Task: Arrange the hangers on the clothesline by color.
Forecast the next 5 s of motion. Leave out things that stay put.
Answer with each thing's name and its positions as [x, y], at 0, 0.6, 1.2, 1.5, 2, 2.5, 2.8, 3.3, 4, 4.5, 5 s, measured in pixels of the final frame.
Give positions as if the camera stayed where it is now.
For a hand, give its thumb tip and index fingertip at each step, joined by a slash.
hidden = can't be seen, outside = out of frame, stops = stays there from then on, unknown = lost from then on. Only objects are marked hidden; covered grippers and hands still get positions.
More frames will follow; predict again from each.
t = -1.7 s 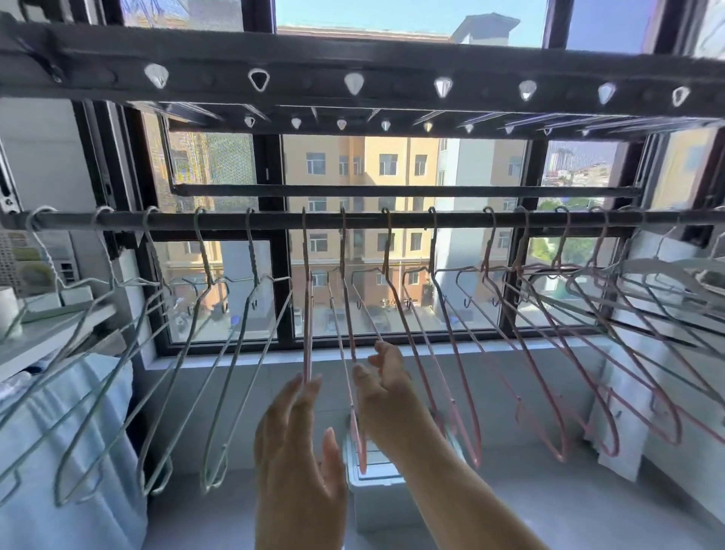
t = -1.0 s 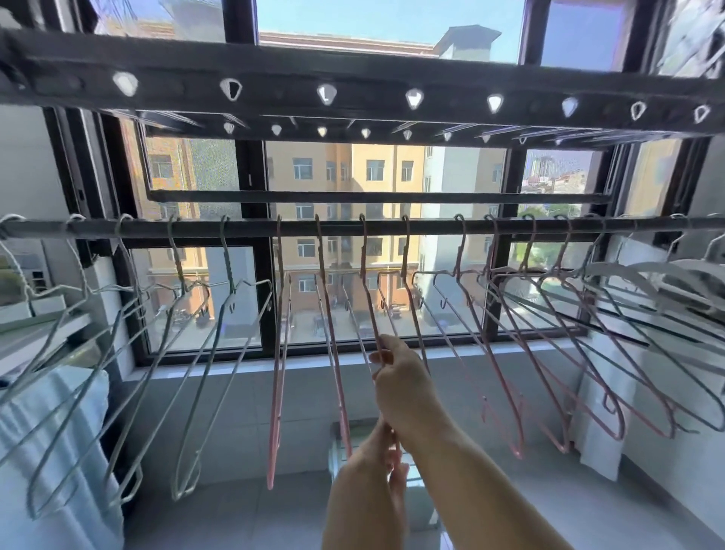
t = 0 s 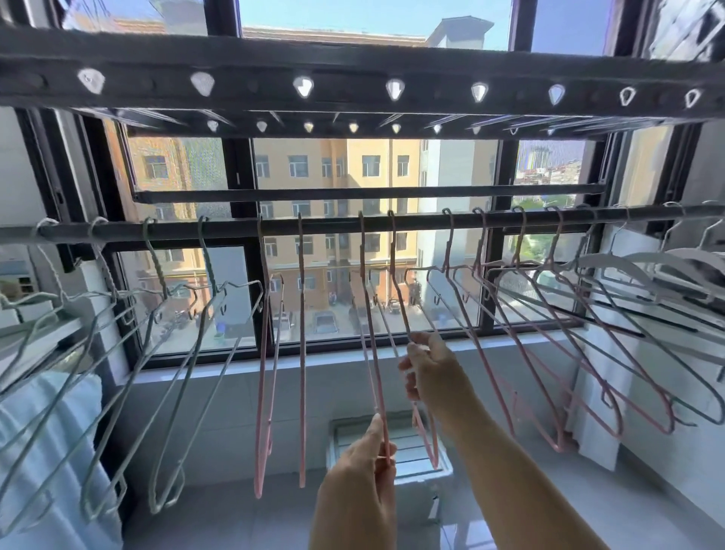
pink wire hanger: [369, 346] [355, 350] [351, 351] [362, 359] stops
pink wire hanger: [467, 342] [467, 342] [467, 342] [467, 342] [473, 335] [451, 332] [450, 337] [457, 348] [448, 353] stops
left hand: [394, 457]/[381, 399] [380, 466]/[353, 401] [376, 471]/[362, 408] [410, 473]/[376, 389] [517, 441]/[477, 379] [494, 438]/[490, 402] [489, 438]/[488, 401] [502, 450]/[471, 395] [566, 441]/[566, 423] [548, 437]/[551, 424] [557, 451]/[539, 419]
right hand: [407, 345]/[402, 338] [404, 346]/[397, 321] [405, 343]/[406, 326] [442, 346]/[451, 301] [477, 369]/[460, 340] [455, 367]/[440, 339] [453, 371]/[440, 340] [511, 344]/[505, 304] [523, 377]/[512, 351] [506, 373]/[498, 346] [538, 354]/[536, 318]

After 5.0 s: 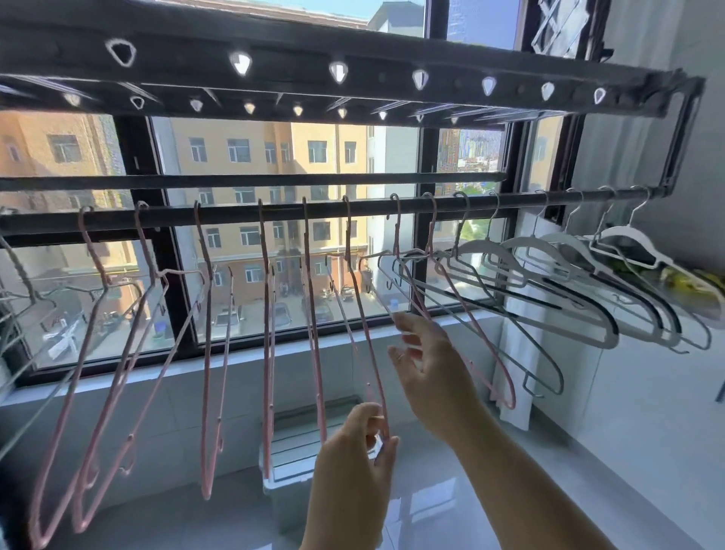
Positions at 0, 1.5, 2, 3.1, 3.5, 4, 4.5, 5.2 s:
pink wire hanger: [413, 304] [417, 323] [421, 329] stops
pink wire hanger: [467, 323] [467, 323] [466, 315] [449, 327] stops
green wire hanger: [506, 321] [506, 321] [506, 321] [500, 316] [480, 312] [476, 312] [477, 319] [480, 321]
left hand: [404, 435]/[390, 406] [457, 403]/[442, 374] [511, 375]/[495, 350] [536, 388]/[518, 346] [564, 389]/[553, 372] [540, 391]/[543, 385] [556, 396]/[540, 381] [607, 358]/[572, 314]
right hand: [388, 342]/[391, 306] [432, 344]/[427, 306] [469, 331]/[455, 310] [520, 305]/[508, 279] [514, 333]/[496, 316] [502, 339]/[485, 313] [509, 330]/[494, 314] [575, 325]/[557, 321]

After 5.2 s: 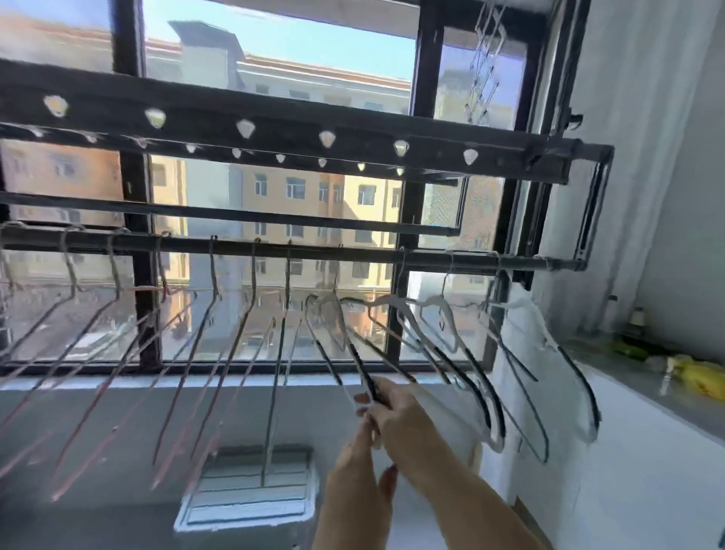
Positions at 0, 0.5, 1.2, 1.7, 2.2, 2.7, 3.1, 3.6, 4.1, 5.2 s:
white hanger with black grips: [346, 357] [326, 364] [346, 358] stops
white hanger with black grips: [425, 357] [425, 357] [425, 357] [391, 351] [398, 359] stops
white hanger with black grips: [459, 361] [459, 361] [459, 361] [459, 361] [459, 361] [455, 348] [441, 351] [442, 362] stops
left hand: [394, 452]/[367, 389] [341, 454]/[336, 414] [473, 454]/[439, 402] [422, 446]/[417, 402] [462, 490]/[436, 425] [505, 456]/[448, 400] [494, 446]/[427, 396] [499, 474]/[439, 443] [549, 480]/[528, 438] [551, 465]/[538, 433]
right hand: [370, 404]/[353, 395] [329, 412]/[324, 381] [419, 376]/[421, 353] [397, 371]/[391, 344] [424, 359]/[426, 329] [471, 365]/[453, 352] [452, 366]/[444, 349] [506, 347]/[504, 331] [523, 387]/[507, 364] [571, 363]/[580, 351]

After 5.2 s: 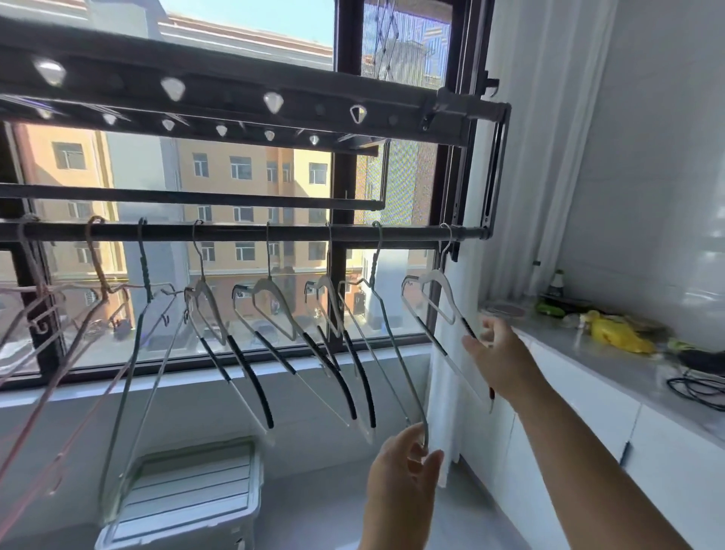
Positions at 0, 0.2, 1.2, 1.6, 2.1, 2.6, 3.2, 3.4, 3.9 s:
white hanger with black grips: [343, 346] [343, 346] [343, 346] [343, 346] [343, 346] [325, 334] [326, 331] [334, 330] [341, 332]
green wire hanger: [387, 357] [392, 353] [407, 340] [409, 337] [391, 345] stops
left hand: [438, 444]/[429, 412] [435, 435]/[442, 438] [457, 424]/[462, 431] [463, 425]/[468, 422] [393, 462]/[371, 455] [332, 458]/[305, 422] [345, 452]/[331, 418] [353, 451]/[336, 419] [357, 446]/[335, 420]
right hand: [464, 335]/[476, 321] [464, 336]/[456, 327] [429, 344]/[416, 323] [433, 343]/[421, 323] [338, 330]/[343, 313] [312, 349]/[316, 331] [333, 349]/[312, 335] [344, 349]/[327, 332] [347, 343]/[348, 329]

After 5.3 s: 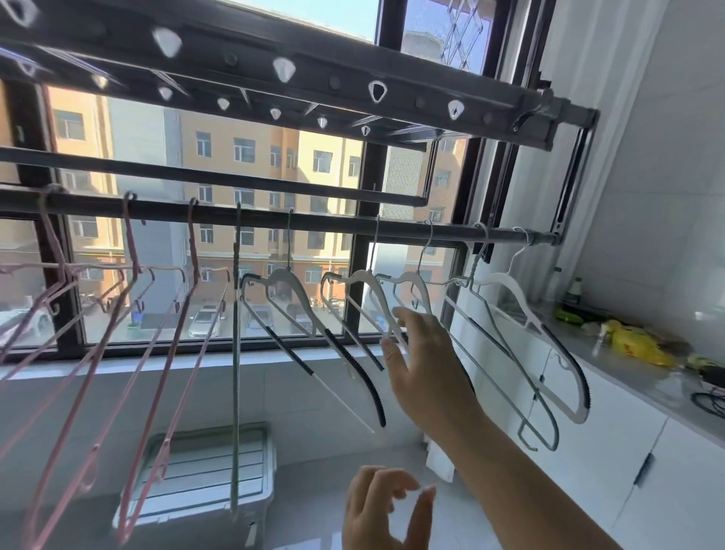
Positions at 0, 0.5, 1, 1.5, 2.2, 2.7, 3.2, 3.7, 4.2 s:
white hanger with black grips: [312, 346] [313, 340] [327, 340] [345, 337] stops
white hanger with black grips: [425, 312] [425, 312] [425, 312] [425, 312] [469, 334] [493, 341] [538, 337] stops
green wire hanger: [504, 357] [504, 357] [504, 357] [490, 326] [483, 313] [483, 313] [496, 347] [513, 346] [542, 346]
left hand: [440, 491]/[422, 486] [389, 446]/[354, 387] [398, 439]/[386, 390] [428, 424]/[392, 369] [448, 416]/[397, 357] [454, 420]/[405, 359] [459, 427]/[410, 366] [464, 424]/[414, 363] [464, 422]/[416, 362]
right hand: [381, 334]/[386, 303] [336, 356]/[322, 335] [347, 352]/[340, 328] [471, 335]/[473, 322] [462, 335]/[444, 315] [458, 331]/[446, 316] [503, 344]/[493, 326] [520, 343]/[502, 320] [498, 315]/[499, 299]

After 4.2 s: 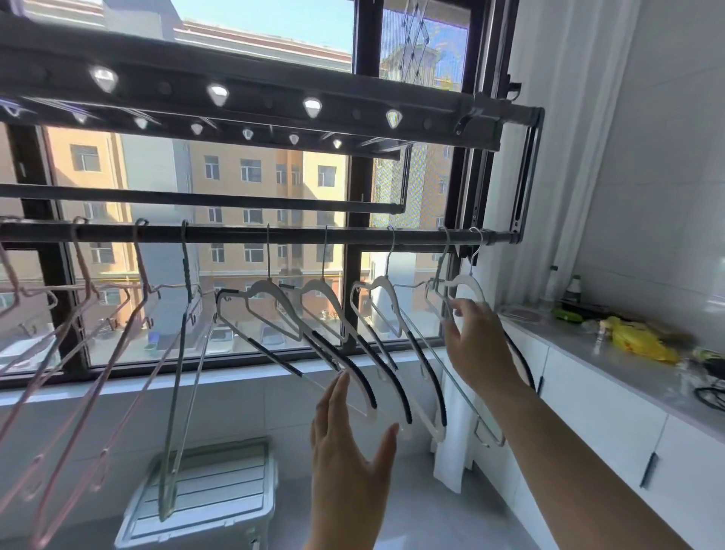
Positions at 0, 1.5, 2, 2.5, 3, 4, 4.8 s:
green wire hanger: [181, 392] [181, 392] [181, 392] [181, 392] [181, 392] [181, 392] [228, 357]
white hanger with black grips: [294, 346] [294, 346] [294, 346] [289, 343] [299, 345] [326, 350] [326, 350]
white hanger with black grips: [346, 346] [346, 333] [354, 330] [363, 334] [361, 350] stops
left hand: [399, 423]/[349, 365] [400, 416]/[325, 353] [387, 398]/[305, 352] [377, 399]/[314, 349] [378, 406]/[331, 349] [226, 438]/[179, 374] [253, 462]/[248, 408]
right hand: [447, 316]/[450, 300] [355, 331]/[357, 317] [375, 326]/[360, 314] [385, 328]/[374, 315] [364, 321]/[373, 300] [233, 350]/[237, 331] [247, 387]/[219, 380]

